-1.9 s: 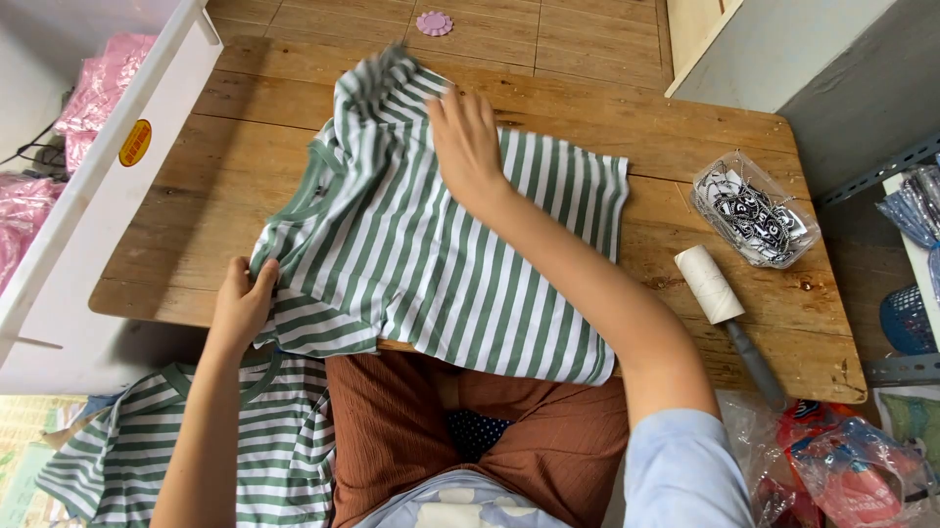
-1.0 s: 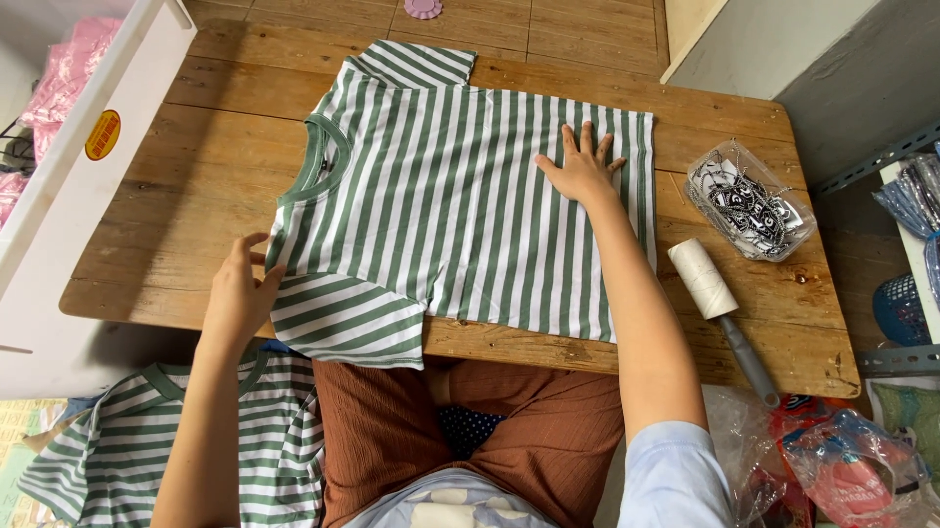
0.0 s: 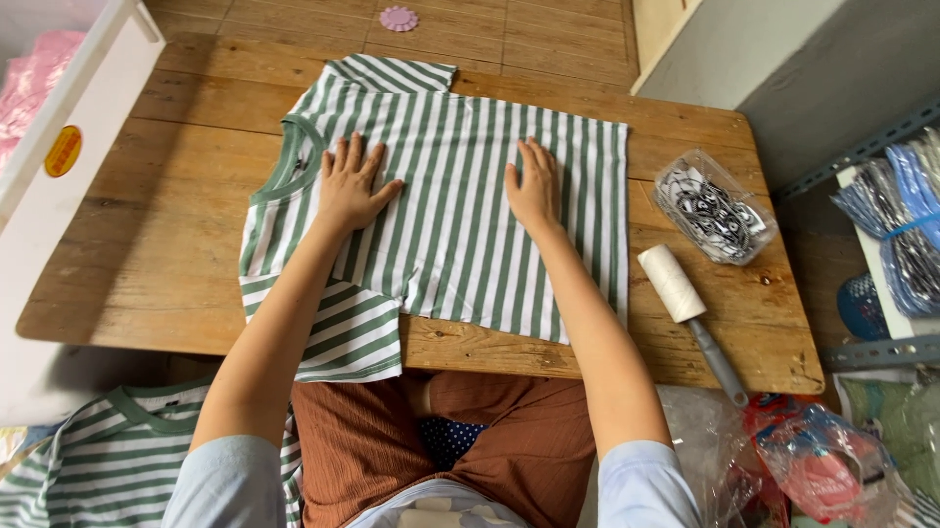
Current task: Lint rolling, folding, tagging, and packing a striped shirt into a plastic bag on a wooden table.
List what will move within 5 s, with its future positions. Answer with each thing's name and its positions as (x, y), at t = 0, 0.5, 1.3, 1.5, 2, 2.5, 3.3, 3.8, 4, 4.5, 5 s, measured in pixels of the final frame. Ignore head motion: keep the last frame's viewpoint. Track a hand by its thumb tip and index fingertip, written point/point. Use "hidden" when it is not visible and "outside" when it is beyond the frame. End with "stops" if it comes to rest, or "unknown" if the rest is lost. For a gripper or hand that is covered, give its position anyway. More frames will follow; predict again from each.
lint roller with gray handle: (686, 312) (686, 312) (672, 313) (623, 284) (607, 262) (602, 190) (380, 172) (373, 106) (386, 92) (502, 150) (348, 342)
left hand: (403, 183)/(382, 145) (399, 189)/(373, 149) (396, 188)/(368, 151) (393, 187)/(366, 150) (394, 190)/(367, 154) (403, 190)/(376, 153) (302, 164)/(280, 134) (301, 164)/(286, 139) (299, 163)/(284, 138) (298, 159)/(284, 134) (308, 156)/(294, 138)
right hand: (509, 167)/(518, 142) (506, 173)/(511, 154) (679, 354)/(697, 346) (622, 327)/(626, 331) (605, 303)/(612, 317) (596, 217)/(620, 222) (410, 189)/(426, 181) (392, 131)/(411, 128) (403, 125)/(425, 128) (512, 183)/(534, 188) (392, 354)/(406, 339)

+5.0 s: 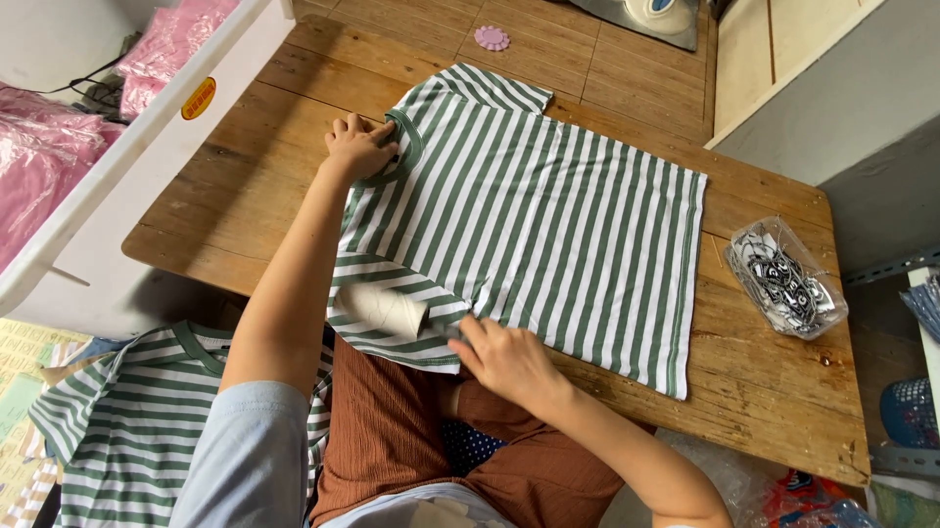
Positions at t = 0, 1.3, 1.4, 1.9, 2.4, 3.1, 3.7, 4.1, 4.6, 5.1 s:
lint roller with gray handle: (414, 320) (527, 145) (554, 184) (582, 303) (664, 348) (633, 185) (570, 285) (592, 345) (566, 315) (425, 313)
left hand: (401, 144)/(391, 125) (491, 224)/(491, 188) (490, 223)/(491, 189) (486, 216)/(486, 182) (483, 212)/(483, 176) (491, 214)/(490, 180) (490, 211)/(487, 177) (486, 211)/(487, 174) (374, 237)/(339, 197) (350, 354)/(349, 333)
right hand: (453, 339)/(466, 329) (539, 174)/(556, 176) (561, 215)/(580, 217) (591, 343)/(605, 343) (668, 389)/(679, 401) (630, 214)/(648, 222) (578, 324)/(591, 329) (607, 391)/(616, 399) (584, 358)/(592, 357) (453, 349)/(471, 344)

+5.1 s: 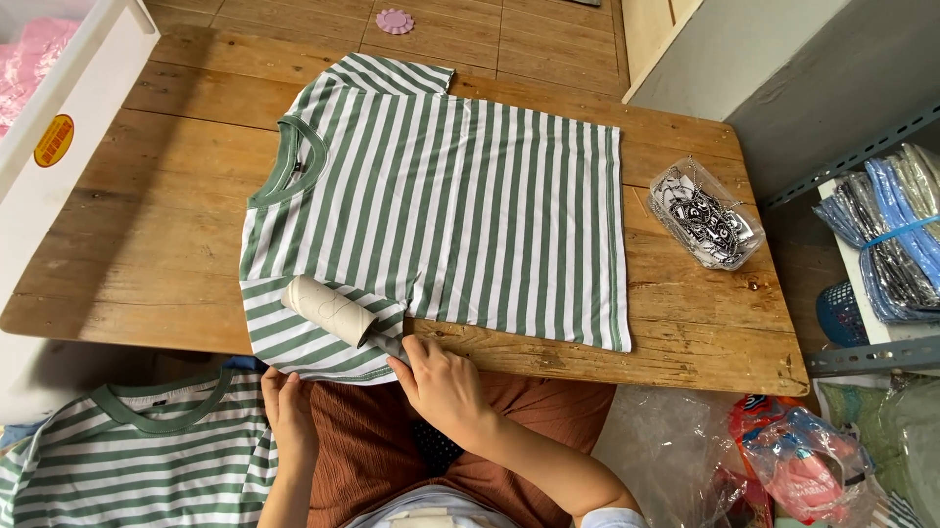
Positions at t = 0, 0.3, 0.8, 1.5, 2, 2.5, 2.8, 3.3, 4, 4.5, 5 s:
green and white striped shirt: (435, 208) (435, 208) (435, 208) (435, 208) (435, 208) (435, 208) (435, 208) (435, 208) (435, 208) (441, 213) (411, 198)
lint roller with gray handle: (358, 326) (357, 334) (503, 280) (498, 170) (424, 93) (462, 120) (609, 180) (638, 283) (702, 331) (711, 334) (711, 334)
left hand: (292, 381)/(288, 360) (295, 381)/(290, 363) (311, 329)/(295, 289) (518, 297)/(528, 249) (520, 301)/(527, 256) (516, 297)/(524, 252) (515, 293)/(527, 248) (518, 290)/(530, 243) (366, 280)/(342, 218) (292, 355)/(269, 358) (158, 265)/(140, 231)
right hand: (395, 357)/(413, 348) (392, 359)/(409, 361) (514, 312)/(523, 305) (524, 190)/(533, 191) (443, 118)/(460, 120) (476, 153)/(494, 162) (602, 207)/(621, 216) (624, 328)/(635, 343) (697, 368)/(720, 371) (626, 328)/(615, 318) (671, 193)/(679, 185)

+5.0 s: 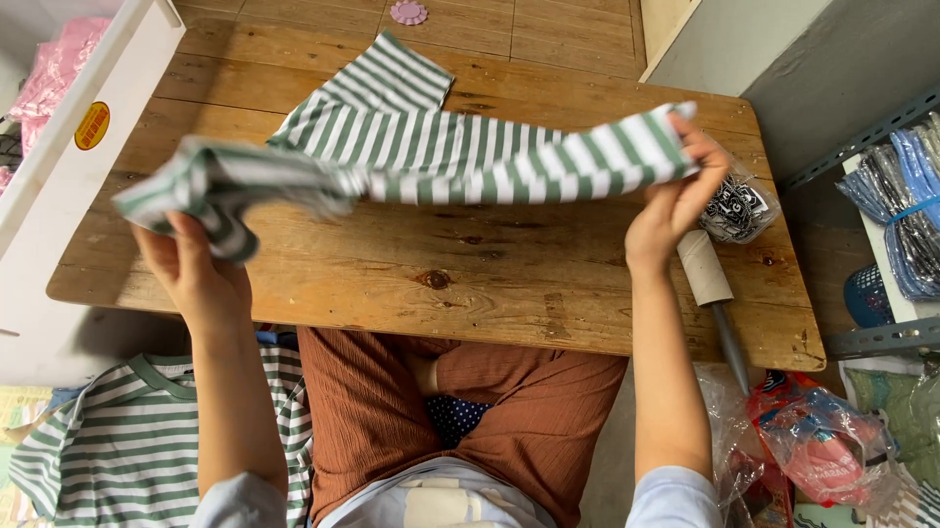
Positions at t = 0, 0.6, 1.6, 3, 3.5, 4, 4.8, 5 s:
green and white striped shirt: (419, 164) (471, 177) (450, 196) stops
lint roller with gray handle: (714, 296) (714, 296) (714, 296) (625, 124) (574, 90) (440, 115) (445, 109) (555, 136)
left hand: (182, 221)/(166, 188) outside (422, 133)/(401, 100) (524, 250)/(522, 199) stops
right hand: (671, 153)/(679, 144) (765, 119)/(925, 163) (565, 153)/(587, 131) (630, 157)/(638, 153) (589, 131)/(598, 125) (475, 137)/(475, 124) (471, 155)/(478, 146) (568, 176)/(576, 170)

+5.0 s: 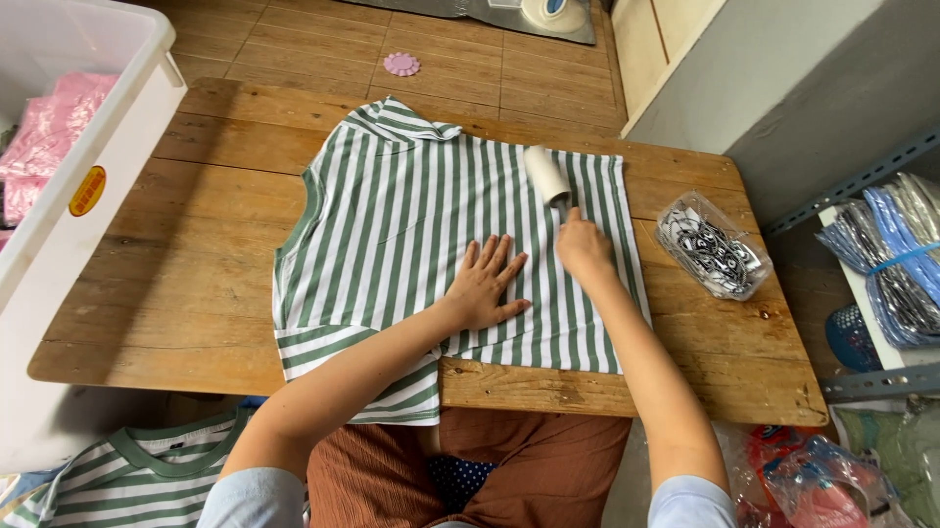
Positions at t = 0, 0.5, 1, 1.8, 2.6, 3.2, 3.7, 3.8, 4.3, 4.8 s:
lint roller with gray handle: (557, 194) (605, 231) (596, 282) (618, 329) (641, 355) (489, 317) (369, 389) (369, 379) (375, 321) (444, 150)
right hand: (567, 227)/(573, 220) (604, 261)/(615, 257) (602, 322)/(609, 318) (622, 372)/(629, 366) (643, 401)/(657, 395) (517, 360)/(525, 340) (418, 404)/(416, 382) (418, 395)/(417, 372) (418, 317)/(427, 311) (460, 172)/(472, 176)

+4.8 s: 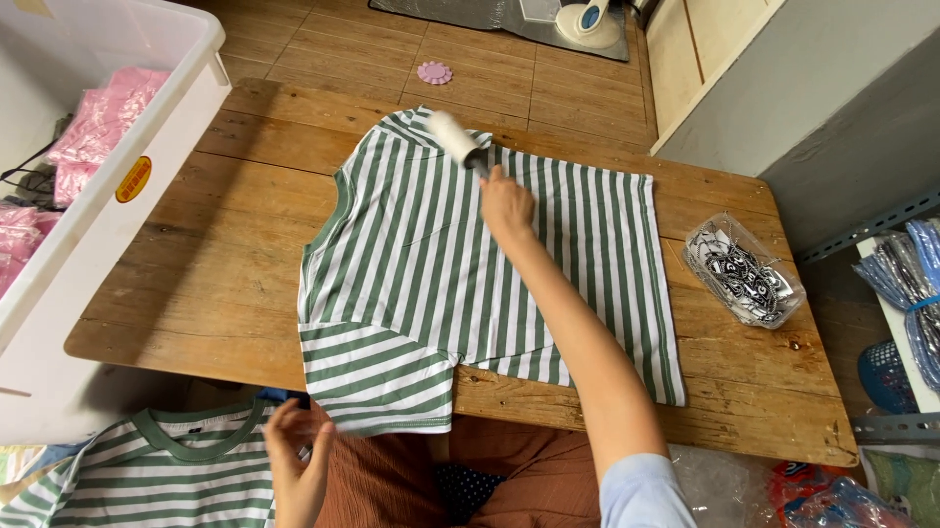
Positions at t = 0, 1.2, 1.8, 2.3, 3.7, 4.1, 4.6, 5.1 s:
green and white striped shirt: (482, 257) (482, 257) (482, 257) (482, 257) (483, 241) stops
lint roller with gray handle: (470, 154) (639, 318) (646, 377) (731, 350) (713, 353) stops
left hand: (330, 431)/(297, 402) (465, 347)/(449, 295) (464, 345)/(449, 294) (318, 404)/(277, 405) (318, 257)/(299, 243) (319, 257)/(308, 234) (311, 258)/(318, 242) (300, 258)/(303, 246)
right hand: (484, 177)/(496, 181) (631, 367)/(639, 379) (642, 430)/(647, 439) (705, 397)/(748, 378) (643, 340)/(634, 320) (651, 332)/(649, 316) (653, 332)/(651, 311) (660, 339)/(661, 318)

